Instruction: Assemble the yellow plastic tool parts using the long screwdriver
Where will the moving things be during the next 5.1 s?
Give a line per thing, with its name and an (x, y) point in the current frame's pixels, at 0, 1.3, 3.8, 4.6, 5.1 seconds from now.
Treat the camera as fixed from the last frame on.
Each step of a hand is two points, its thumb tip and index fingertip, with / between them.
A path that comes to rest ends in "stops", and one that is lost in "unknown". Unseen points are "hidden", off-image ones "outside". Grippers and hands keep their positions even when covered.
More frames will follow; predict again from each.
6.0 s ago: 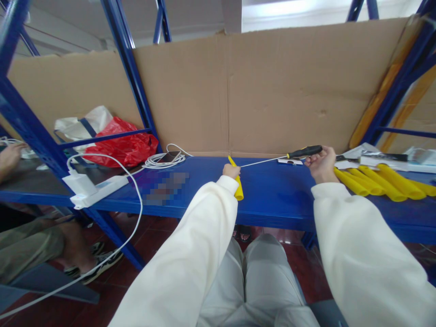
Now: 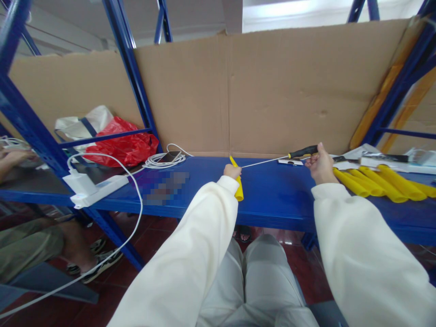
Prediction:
long screwdriver with black and yellow handle: (285, 156) hidden (297, 174) (318, 177) (318, 177)
left hand: (238, 171)/(242, 171) (241, 170)/(243, 170) (244, 178)/(249, 168) (247, 180)/(254, 170) (247, 181)/(254, 170)

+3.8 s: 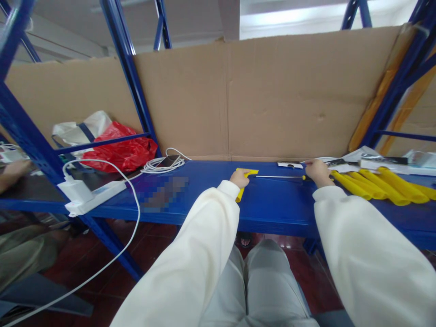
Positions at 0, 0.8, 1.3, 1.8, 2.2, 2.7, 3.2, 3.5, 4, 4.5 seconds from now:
long screwdriver with black and yellow handle: (298, 177) (319, 179) stops
yellow plastic T-shaped tool handle: (244, 181) (245, 183) (246, 183) (250, 181) (252, 181) (253, 180) (253, 180) (253, 181) (252, 179) (255, 176)
left hand: (244, 182)/(249, 171) (247, 184)/(254, 173) (247, 184)/(254, 173) (252, 182)/(261, 173) (254, 181)/(264, 172) (254, 180)/(264, 171) (255, 181)/(265, 173) (254, 180)/(265, 172) (254, 178)/(262, 169) (254, 182)/(266, 169)
right hand: (306, 167)/(301, 164) (294, 170)/(292, 170) (291, 169)/(291, 171) unknown

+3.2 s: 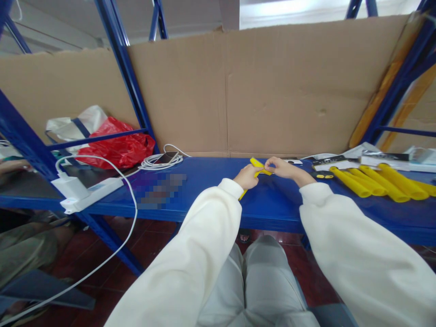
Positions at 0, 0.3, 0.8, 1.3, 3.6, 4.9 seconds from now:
left hand: (254, 178)/(264, 169) (253, 177)/(264, 169) (253, 174)/(262, 165) (254, 179)/(265, 166) (255, 178)/(254, 160) (259, 178)/(256, 160)

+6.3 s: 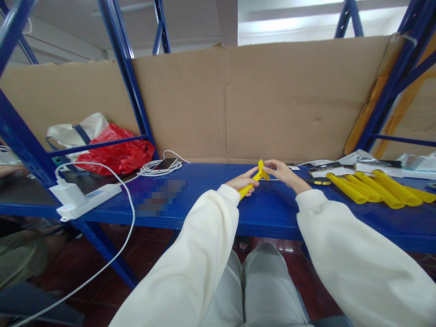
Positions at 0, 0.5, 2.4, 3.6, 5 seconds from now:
long screwdriver with black and yellow handle: (311, 182) (311, 182) (297, 180) (295, 169) (295, 172)
yellow plastic T-shaped tool handle: (255, 180) (256, 180) (242, 179) stops
left hand: (259, 186)/(258, 166) (262, 185)/(261, 166) (248, 176)/(241, 161) (250, 178)/(245, 164) (251, 178)/(247, 165)
right hand: (257, 168)/(263, 166) (260, 167)/(264, 170) (305, 179)/(301, 178) (303, 173)/(300, 170) (303, 176)/(298, 174)

